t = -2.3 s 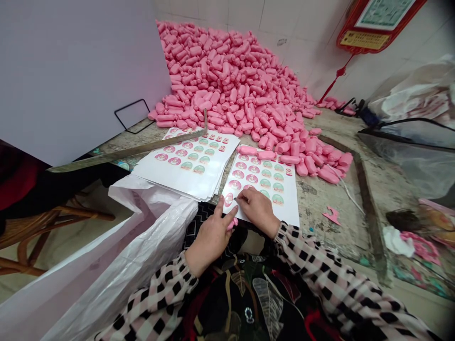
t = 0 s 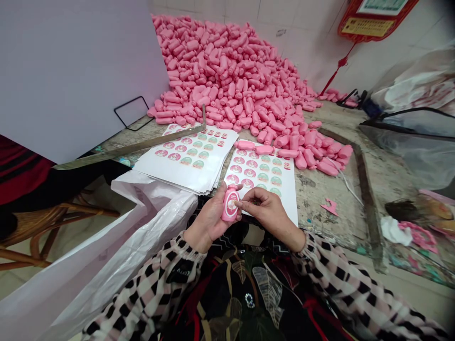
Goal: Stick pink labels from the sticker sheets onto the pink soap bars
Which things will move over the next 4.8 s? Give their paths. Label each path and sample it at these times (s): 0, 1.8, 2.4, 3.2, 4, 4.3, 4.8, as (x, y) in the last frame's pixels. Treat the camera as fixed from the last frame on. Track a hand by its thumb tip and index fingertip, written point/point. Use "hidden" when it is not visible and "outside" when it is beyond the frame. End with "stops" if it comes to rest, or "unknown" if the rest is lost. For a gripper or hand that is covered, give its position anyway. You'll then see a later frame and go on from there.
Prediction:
pink soap bar: (230, 204) (336, 276) hidden hidden hidden hidden hidden
partly used white sticker sheet: (261, 182) (261, 182) (261, 182) (261, 171) (266, 174) (266, 182) (239, 210)
small thin metal blade: (238, 204) hidden hidden hidden hidden (319, 172) (338, 191)
left hand: (226, 183)/(243, 188) (270, 234)/(272, 222) (250, 233)/(252, 225) (261, 191)/(259, 192) (259, 171)/(257, 158) (256, 173)/(256, 161) (202, 204)/(194, 182)
right hand: (238, 203)/(244, 205) (333, 275)/(332, 273) (289, 233)/(282, 218) (280, 198)/(277, 198) (304, 174)/(300, 180) (302, 179)/(303, 174) (311, 200)/(304, 191)

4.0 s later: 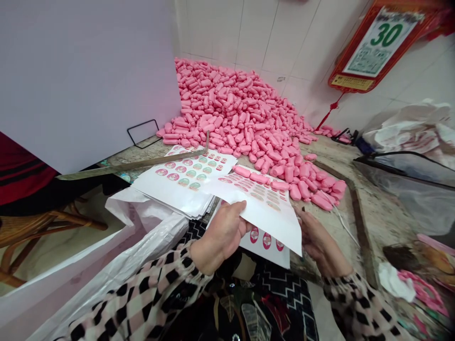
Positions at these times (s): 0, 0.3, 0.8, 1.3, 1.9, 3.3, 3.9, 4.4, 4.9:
partly used white sticker sheet: (259, 204) (258, 213) (226, 244) (180, 223) (186, 208) (186, 176) (188, 178) (191, 175) (191, 175)
white woven sack: (121, 260) (121, 260) (121, 260) (121, 260) (121, 260) (121, 260) (121, 260) (58, 286) (49, 290)
small thin metal blade: hidden (310, 208) (323, 235) (305, 213) (240, 197) (215, 182) (210, 188) hidden hidden
left hand: (250, 204)/(249, 190) (245, 207)/(247, 194) (188, 237)/(185, 211) (114, 233)/(107, 200) (155, 226)/(152, 206) (179, 204)/(173, 193) (180, 201)/(170, 191) (150, 214)/(149, 208) (161, 236)/(151, 248)
right hand: (296, 209)/(293, 213) (293, 214)/(295, 208) (297, 241)/(292, 230) (275, 214)/(268, 203) (230, 206)/(230, 201) (207, 192)/(207, 187) (203, 199)/(202, 197) (179, 212)/(183, 205) (176, 210)/(178, 206)

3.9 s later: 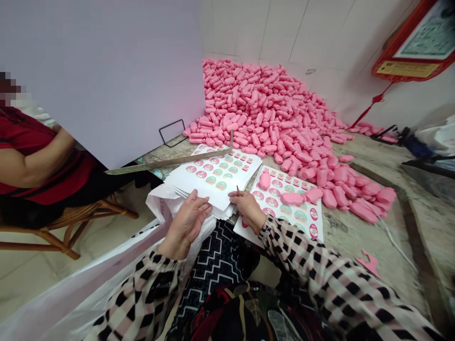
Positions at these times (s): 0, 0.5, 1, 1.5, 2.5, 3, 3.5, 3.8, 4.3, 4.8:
white woven sack: (132, 265) (116, 270) (110, 273) (107, 264) (129, 270) (122, 254) (136, 268) (126, 267) (181, 218) (181, 218)
left hand: (211, 200)/(200, 189) (182, 211)/(181, 204) (193, 233)/(184, 242) (171, 243)/(174, 244) unknown
right hand: (231, 199)/(229, 196) (209, 210)/(212, 203) (205, 208)/(206, 204) (200, 204)/(198, 200) (202, 221)/(210, 226) (205, 217)/(213, 226) (211, 219)/(216, 229) (214, 235)/(209, 212) (271, 251)/(266, 251) (306, 205)/(293, 191)

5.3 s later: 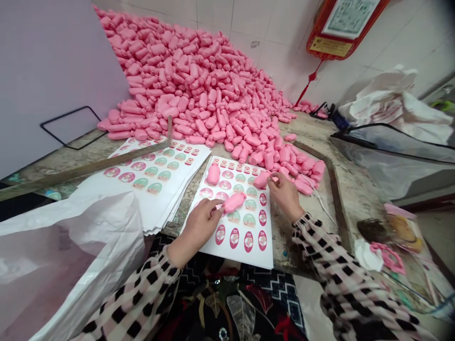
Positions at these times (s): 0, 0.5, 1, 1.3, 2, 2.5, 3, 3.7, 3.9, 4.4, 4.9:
pink soap bar: (234, 202) (235, 201) (235, 208) (237, 237) (263, 218) stops
pink soap bar: (262, 179) (238, 181) stops
left hand: (221, 210)/(224, 203) (229, 210)/(233, 198) (242, 218)/(235, 204) (255, 240)/(253, 234) (266, 227)/(270, 211) (266, 227)/(268, 210) (266, 227)/(267, 210) (266, 226)/(267, 211) (266, 227)/(267, 211) (265, 228)/(269, 210) (264, 227)/(268, 213)
right hand: (269, 180)/(270, 174) (248, 181)/(246, 173) (244, 202)/(243, 200) (262, 218)/(254, 212) (273, 198)/(272, 198) (272, 198)/(272, 199) (272, 199)/(272, 200) (270, 198)/(270, 200) stops

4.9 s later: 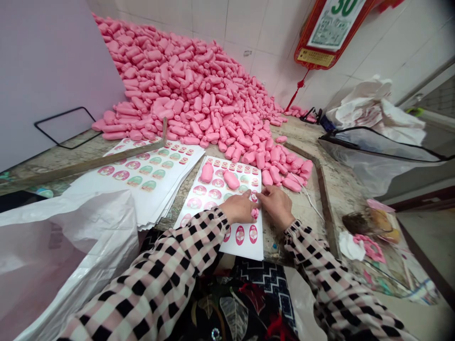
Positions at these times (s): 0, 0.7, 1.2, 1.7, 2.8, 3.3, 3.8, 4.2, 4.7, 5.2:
pink soap bar: (254, 214) (253, 214) (222, 216) (222, 218) (221, 222) (221, 231) (232, 237) (250, 262) (316, 302) hidden
pink oval label: (254, 197) (262, 189) (234, 212) (225, 216) (223, 223) (222, 230) (232, 238) hidden hidden hidden
small thin metal blade: (262, 193) (266, 188) (237, 210) (228, 214) (226, 220) (236, 222) (247, 225) (266, 255) hidden hidden
left hand: (255, 221)/(259, 209) (258, 223)/(263, 206) (218, 193)/(229, 202) (214, 193)/(234, 202) (215, 197)/(237, 207) (228, 253)/(233, 231) (244, 256)/(240, 222) (257, 274)/(253, 236) (249, 282)/(254, 258) (247, 284)/(254, 261)
right hand: (259, 193)/(263, 197) (267, 187)/(269, 191) (241, 211)/(246, 215) (231, 215)/(236, 217) (229, 219)/(235, 223) (235, 229)/(237, 229) (233, 230)/(231, 232) (254, 257)/(250, 252) (314, 311)/(313, 307) (295, 299)/(288, 287)

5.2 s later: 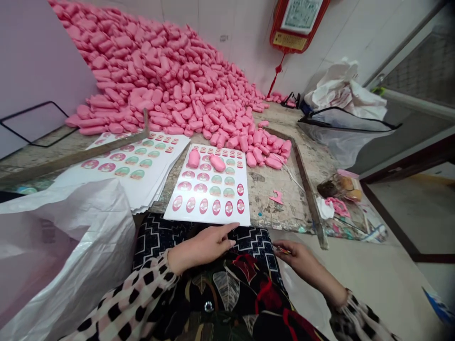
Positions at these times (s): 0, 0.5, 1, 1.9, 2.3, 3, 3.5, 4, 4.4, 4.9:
pink soap bar: (218, 163) (216, 163) (211, 187) (238, 205) stops
left hand: (235, 242)/(241, 226) (221, 237)/(226, 219) (210, 198)/(213, 191) (243, 211)/(240, 205) (240, 211)/(242, 201) stops
right hand: (277, 252)/(272, 245) (223, 163)/(225, 162) (211, 191)/(211, 190) (249, 187)/(249, 189) (249, 188)/(249, 189) (248, 188)/(248, 190) (248, 190)/(248, 193) (247, 192)/(248, 194) (248, 191)/(248, 194) (247, 187)/(247, 189)

